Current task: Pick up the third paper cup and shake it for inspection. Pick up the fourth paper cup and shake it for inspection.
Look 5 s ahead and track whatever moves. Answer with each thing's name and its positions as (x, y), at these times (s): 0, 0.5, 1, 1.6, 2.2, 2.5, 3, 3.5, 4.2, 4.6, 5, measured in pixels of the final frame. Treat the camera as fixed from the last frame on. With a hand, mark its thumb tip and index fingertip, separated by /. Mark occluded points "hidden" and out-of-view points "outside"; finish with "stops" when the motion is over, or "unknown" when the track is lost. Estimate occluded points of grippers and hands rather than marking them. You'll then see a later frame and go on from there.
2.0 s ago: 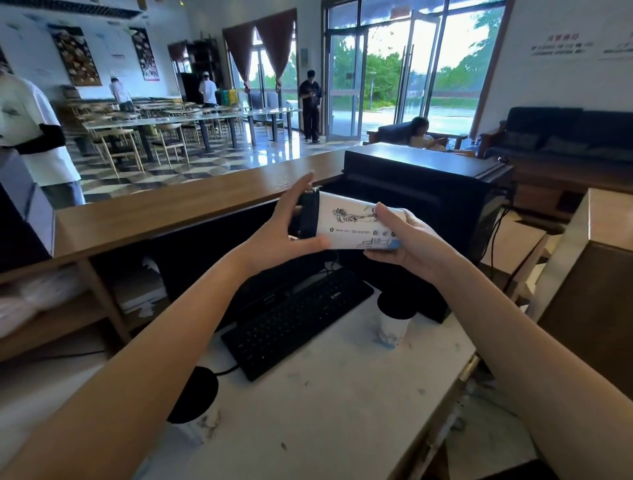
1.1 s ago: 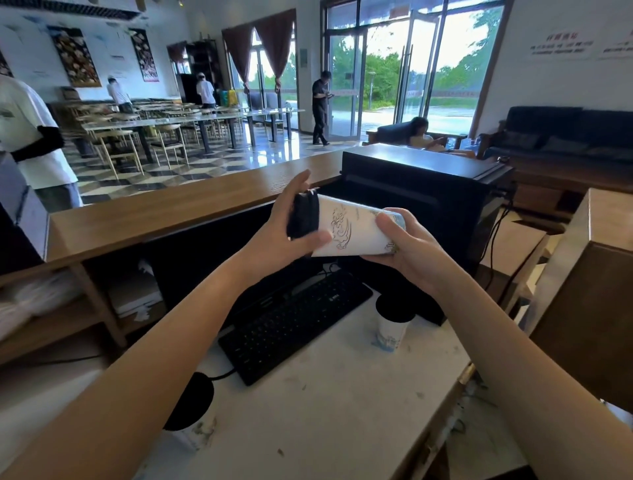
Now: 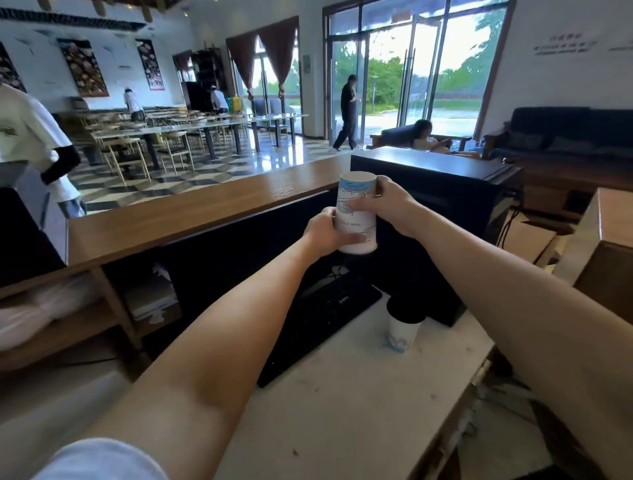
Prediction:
white paper cup with black lid: (356, 215) (370, 215) (338, 217) (363, 185) (349, 180) (328, 229) (281, 375) (266, 393) (275, 381) stops
white paper cup with black lid: (404, 324) (404, 324) (404, 324) (404, 324) (404, 324) (404, 324) (404, 324) (404, 324) (404, 324) (401, 317) (384, 344)
left hand: (365, 238)/(345, 214) (366, 229)/(347, 225) (323, 196)/(338, 215) (371, 190)/(362, 165) (350, 186)/(346, 163) (329, 236)/(323, 213) (288, 391)/(270, 362) (276, 412)/(257, 385) (382, 334)/(373, 331) (388, 295)/(389, 302) (368, 321)/(369, 328)
right hand: (345, 205)/(360, 185) (355, 186)/(384, 182) (362, 240)/(361, 204) (364, 216)/(361, 186) (350, 210)/(352, 180) (330, 258)/(335, 227) (293, 402)/(292, 365) (281, 424)/(277, 385) (411, 347)/(427, 333) (401, 331)/(407, 306) (378, 361)/(390, 327)

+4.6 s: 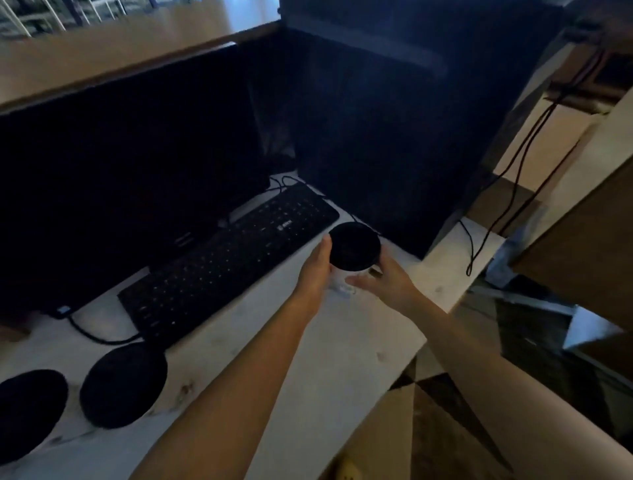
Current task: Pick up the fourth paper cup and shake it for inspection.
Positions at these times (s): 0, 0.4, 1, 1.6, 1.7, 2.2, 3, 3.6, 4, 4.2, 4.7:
white paper cup with black lid: (351, 257) (318, 303) (306, 314) (295, 328) (293, 328) (297, 327) (301, 334) (287, 340) (288, 334) (278, 313) (191, 189)
left hand: (331, 232)/(336, 236) (289, 280)/(301, 277) (279, 293)/(279, 273) (286, 268)/(287, 264) (269, 265)/(280, 268) (281, 290)/(294, 279) (325, 303)/(324, 281) (311, 304)/(298, 280) (307, 313)/(295, 292) (307, 284)/(297, 250) (89, 85)/(153, 99)
right hand: (347, 279)/(362, 241) (304, 330)/(325, 284) (309, 278)/(295, 281) (305, 320)/(313, 309) (317, 297)/(320, 289) (309, 290)/(292, 293) (289, 364)/(289, 304) (268, 375)/(285, 314) (262, 369)/(282, 310) (255, 352)/(276, 295) (232, 227)/(254, 128)

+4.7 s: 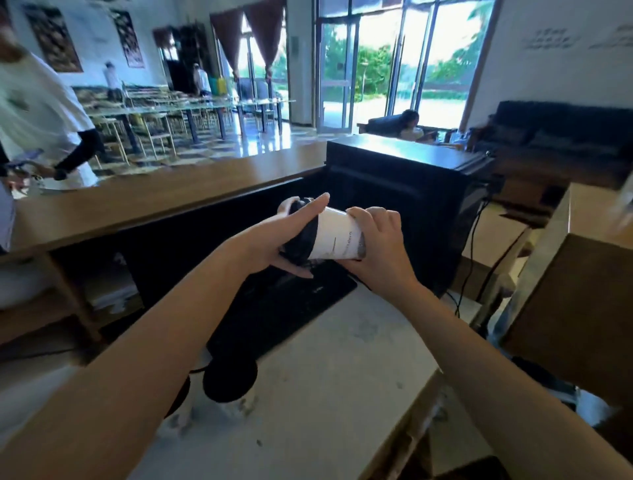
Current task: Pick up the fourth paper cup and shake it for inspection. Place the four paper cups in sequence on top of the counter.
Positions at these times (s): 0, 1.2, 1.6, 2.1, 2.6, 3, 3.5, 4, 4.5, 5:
white paper cup with black lid: (233, 387) (233, 387) (233, 387) (233, 387) (233, 387) (233, 387) (233, 387) (233, 387) (235, 387) (218, 311)
white paper cup with black lid: (326, 235) (337, 222) (332, 223) (338, 212) (332, 206) (336, 218) (324, 222) (290, 213) (182, 266) (127, 267)
left hand: (331, 199)/(315, 203) (327, 209)/(310, 188) (304, 196)/(305, 167) (337, 236)/(322, 194) (340, 228)/(323, 203) (341, 239)/(323, 215) (312, 194)/(329, 220) (297, 216)/(289, 203) (181, 291)/(160, 261) (110, 285)/(94, 255)
right hand: (334, 254)/(349, 214) (370, 193)/(354, 205) (358, 205)/(354, 189) (365, 178)/(352, 179) (312, 186)/(330, 166) (317, 192)/(347, 181) (332, 224)/(352, 201) (307, 265)/(308, 235) (229, 420)/(245, 360) (203, 330)/(216, 300)

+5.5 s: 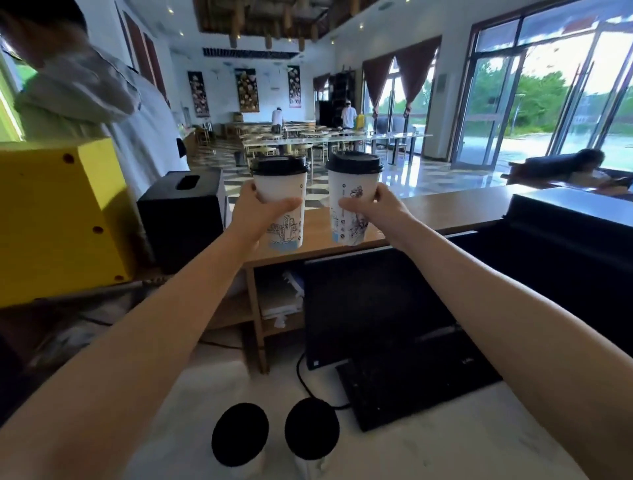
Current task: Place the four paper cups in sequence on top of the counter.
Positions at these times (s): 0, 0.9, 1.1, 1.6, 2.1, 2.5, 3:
white paper cup with black lid: (351, 199) (327, 208) (330, 206) stops
white paper cup with black lid: (282, 202) (269, 214) (275, 213) stops
white paper cup with black lid: (313, 437) (313, 437) (313, 437) (313, 437) (312, 433) (332, 431) (416, 312)
white paper cup with black lid: (240, 441) (240, 441) (240, 441) (240, 441) (247, 436) (266, 422) (350, 311)
left hand: (301, 200)/(272, 186) (284, 227)/(268, 228) (282, 231)/(272, 230) (222, 438)/(216, 369) (252, 469)/(239, 415) (273, 449)/(260, 395) (363, 320)/(350, 289)
right hand: (339, 202)/(355, 191) (325, 219)/(342, 218) (329, 225)/(346, 215) (309, 434)/(337, 381) (299, 465)/(326, 420) (315, 452)/(344, 415) (401, 323)/(417, 297)

